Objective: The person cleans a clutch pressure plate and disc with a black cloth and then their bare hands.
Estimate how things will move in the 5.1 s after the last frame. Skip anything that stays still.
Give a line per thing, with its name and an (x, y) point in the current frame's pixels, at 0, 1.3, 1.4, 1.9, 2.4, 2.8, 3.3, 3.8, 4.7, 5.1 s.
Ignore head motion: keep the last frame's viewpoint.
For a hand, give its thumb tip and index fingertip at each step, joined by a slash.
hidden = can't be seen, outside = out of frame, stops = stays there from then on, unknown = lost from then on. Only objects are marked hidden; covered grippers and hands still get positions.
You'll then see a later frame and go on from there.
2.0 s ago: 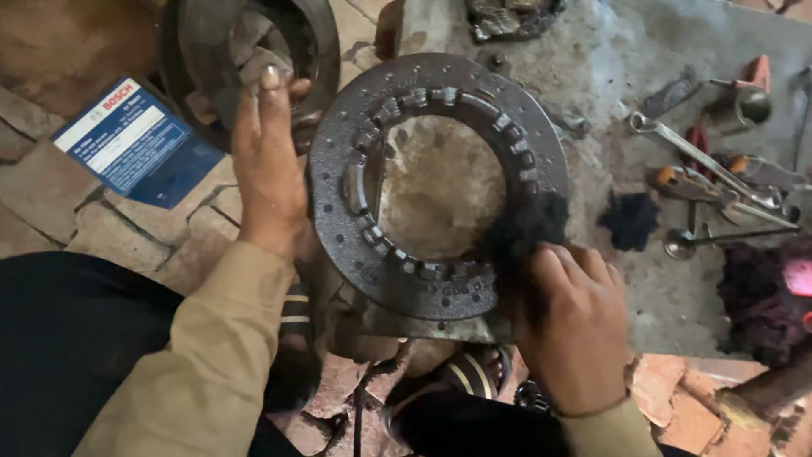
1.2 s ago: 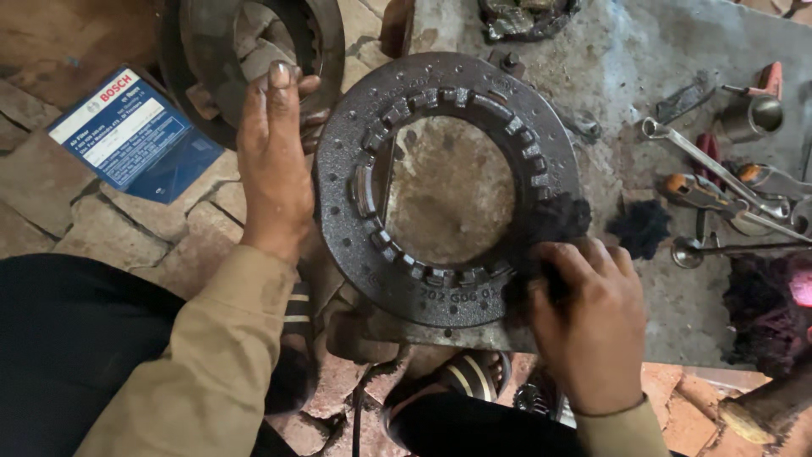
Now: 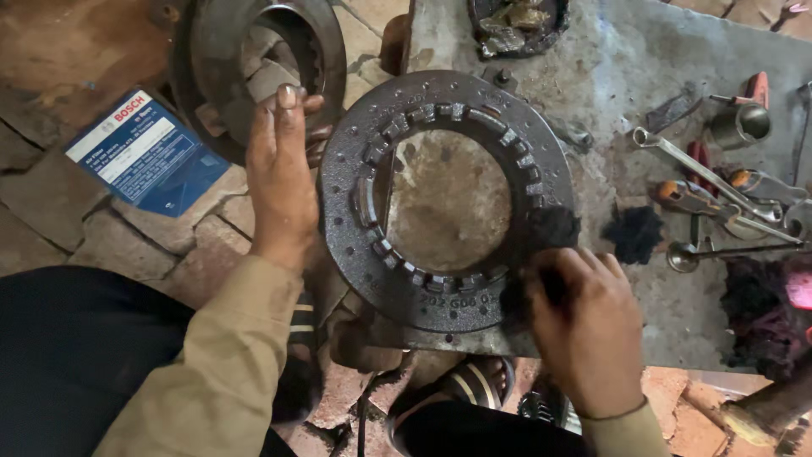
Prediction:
black cleaning cloth: (542, 248) (544, 245) (543, 242) (530, 246) (542, 246) (538, 243) (553, 251) (569, 266) (553, 272) (553, 259)
left hand: (283, 98)/(307, 96) (272, 92)/(300, 92) (277, 95)/(301, 90) (268, 92)/(298, 90) (270, 94)/(297, 90) (270, 94)/(299, 91) stops
right hand: (528, 281)/(536, 267) (534, 292)/(536, 260) (528, 295)/(525, 258) (508, 314)/(499, 280) (530, 291)/(536, 263) (523, 292)/(527, 268) (540, 280)/(554, 249) (575, 287)/(578, 261) (567, 288)/(569, 258) (540, 279)/(555, 254)

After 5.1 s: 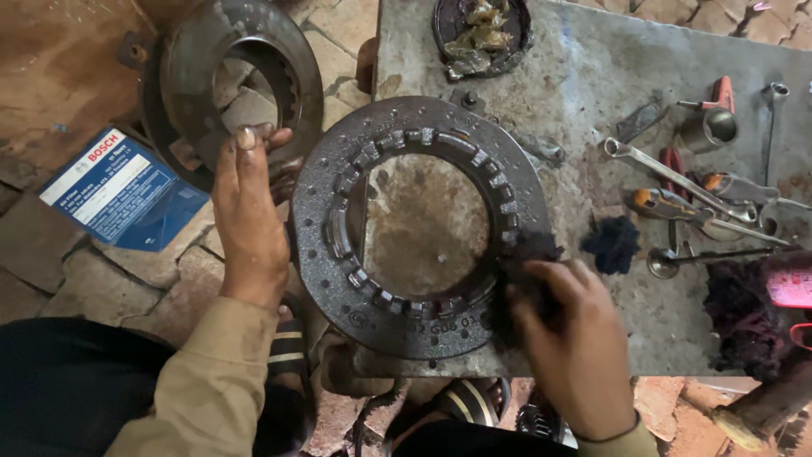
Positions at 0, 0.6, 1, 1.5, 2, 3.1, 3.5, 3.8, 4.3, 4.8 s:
black cleaning cloth: (525, 273) (539, 248) (475, 147) (468, 140) (469, 143) (463, 153) (469, 155) (513, 174) (627, 239) (611, 255)
left hand: (239, 137)/(271, 128) (245, 137)/(273, 128) (252, 137)/(278, 127) (256, 137)/(286, 131) (324, 164)/(283, 142) (324, 161)/(294, 143) (328, 161)/(293, 142) (331, 159)/(292, 142) (325, 162)/(295, 148) (322, 157)/(292, 139)
right hand: (514, 294)/(528, 267) (532, 258)/(559, 259) (492, 141)/(486, 114) (473, 137)/(466, 118) (473, 169)/(464, 129) (471, 157)/(463, 123) (469, 161)/(479, 131) (528, 170)/(529, 155) (665, 194)/(656, 180) (648, 209)/(642, 204)

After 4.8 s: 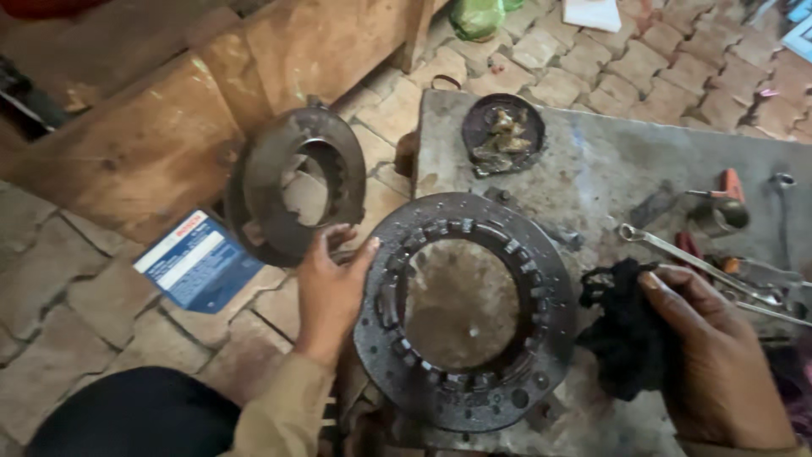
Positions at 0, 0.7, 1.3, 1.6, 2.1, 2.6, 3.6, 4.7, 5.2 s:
black cleaning cloth: (627, 328) (591, 316) (366, 274) (382, 286) (394, 300) (375, 294) (377, 282) (386, 295) (391, 340)
left hand: (372, 241)/(348, 226) (360, 212)/(340, 194) (367, 300)/(361, 264) (376, 323)/(369, 283) (382, 357)/(387, 311) (375, 339)/(375, 292) (371, 329)/(367, 310) (389, 353)/(398, 317) (389, 407)/(388, 371)
right hand: (655, 287)/(649, 282) (623, 268)/(610, 260) (508, 311)/(498, 290) (543, 294)/(555, 268) (523, 306)/(547, 261) (505, 316)/(547, 259) stops

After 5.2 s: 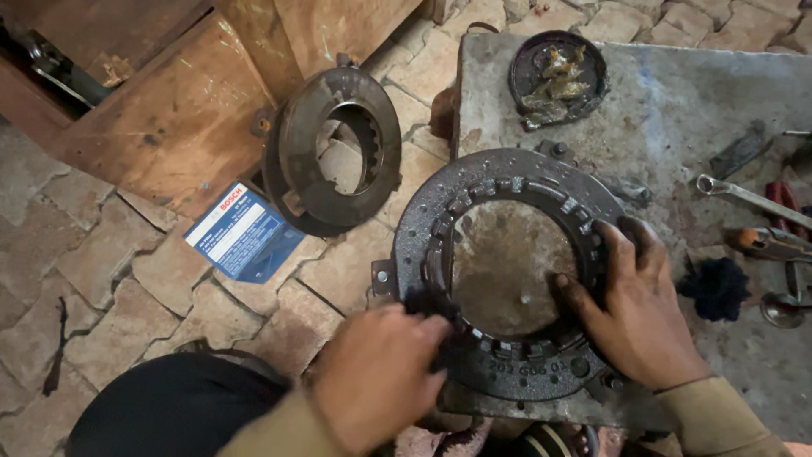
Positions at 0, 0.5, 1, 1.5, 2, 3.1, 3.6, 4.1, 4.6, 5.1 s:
black cleaning cloth: (434, 314) (395, 249) (420, 311) (366, 259) (414, 255) (417, 262) (419, 269) (429, 257) (428, 281) (433, 248)
left hand: (434, 383)/(431, 346) (405, 306)/(406, 288) (407, 360)/(431, 332) (358, 279)/(358, 249) (407, 311)/(413, 264) (423, 310)/(420, 255) (429, 305)/(419, 268) (440, 272)/(423, 249) (448, 309)/(433, 276) (443, 289)/(430, 267)

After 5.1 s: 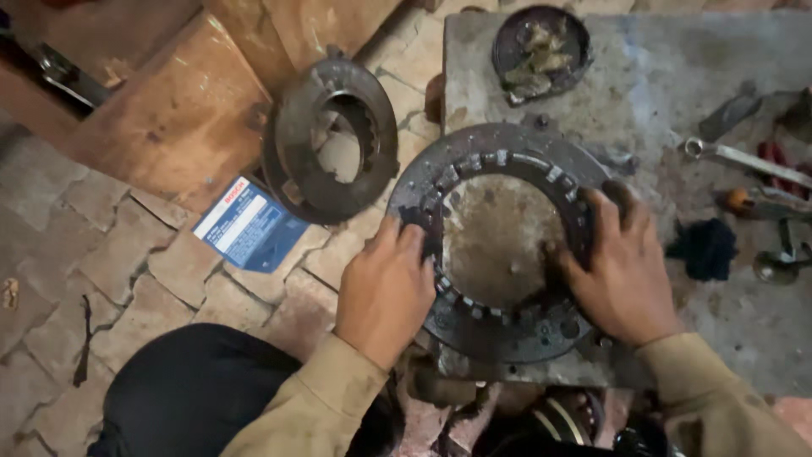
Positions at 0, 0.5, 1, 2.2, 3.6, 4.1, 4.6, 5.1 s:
black cleaning cloth: (420, 228) (404, 274) (342, 226) (346, 290) (498, 262) (632, 213) (702, 221) (609, 305)
left hand: (432, 268)/(418, 247) (402, 292)/(405, 268) (344, 205)/(339, 187) (331, 237)/(349, 225) (467, 331)/(484, 257) (435, 282)/(428, 217) (439, 279)/(436, 224) (458, 283)/(454, 232)
right hand: (556, 251)/(590, 191) (556, 252)/(598, 190) (552, 249)/(586, 188) (552, 249)/(590, 189) (549, 278)/(542, 225) (630, 234)/(631, 212) (690, 239)/(708, 194) (622, 325)/(617, 272)

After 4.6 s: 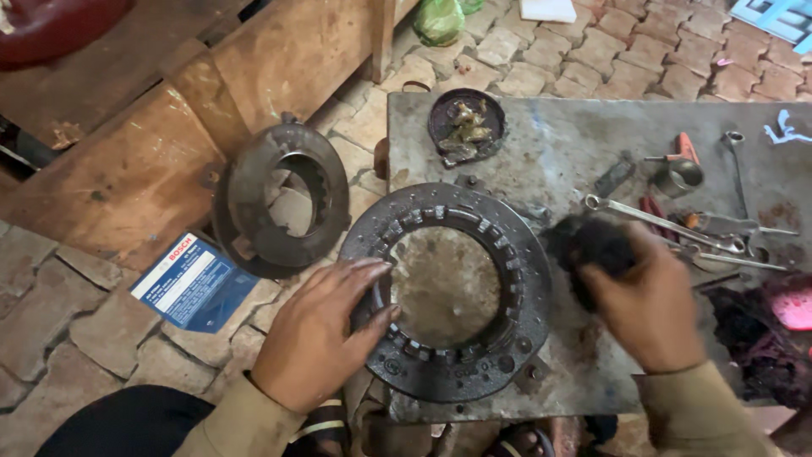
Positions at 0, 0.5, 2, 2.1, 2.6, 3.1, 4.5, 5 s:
black cleaning cloth: (594, 254) (537, 330) (598, 235) (574, 257) (506, 287) hidden (531, 261) (525, 265)
left hand: (388, 315)/(384, 267) (405, 318)/(400, 273) (324, 213)/(311, 185) (332, 226)/(314, 190) (332, 254)/(319, 222) (353, 226)/(336, 193) (383, 234)/(366, 211) (388, 241)/(366, 208)
right hand: (587, 269)/(595, 232) (548, 347)/(540, 301) (597, 254)/(628, 205) (572, 274)/(595, 232) (523, 312)/(527, 264) (503, 323)/(494, 275) (532, 280)/(538, 233) (530, 283)/(536, 239)

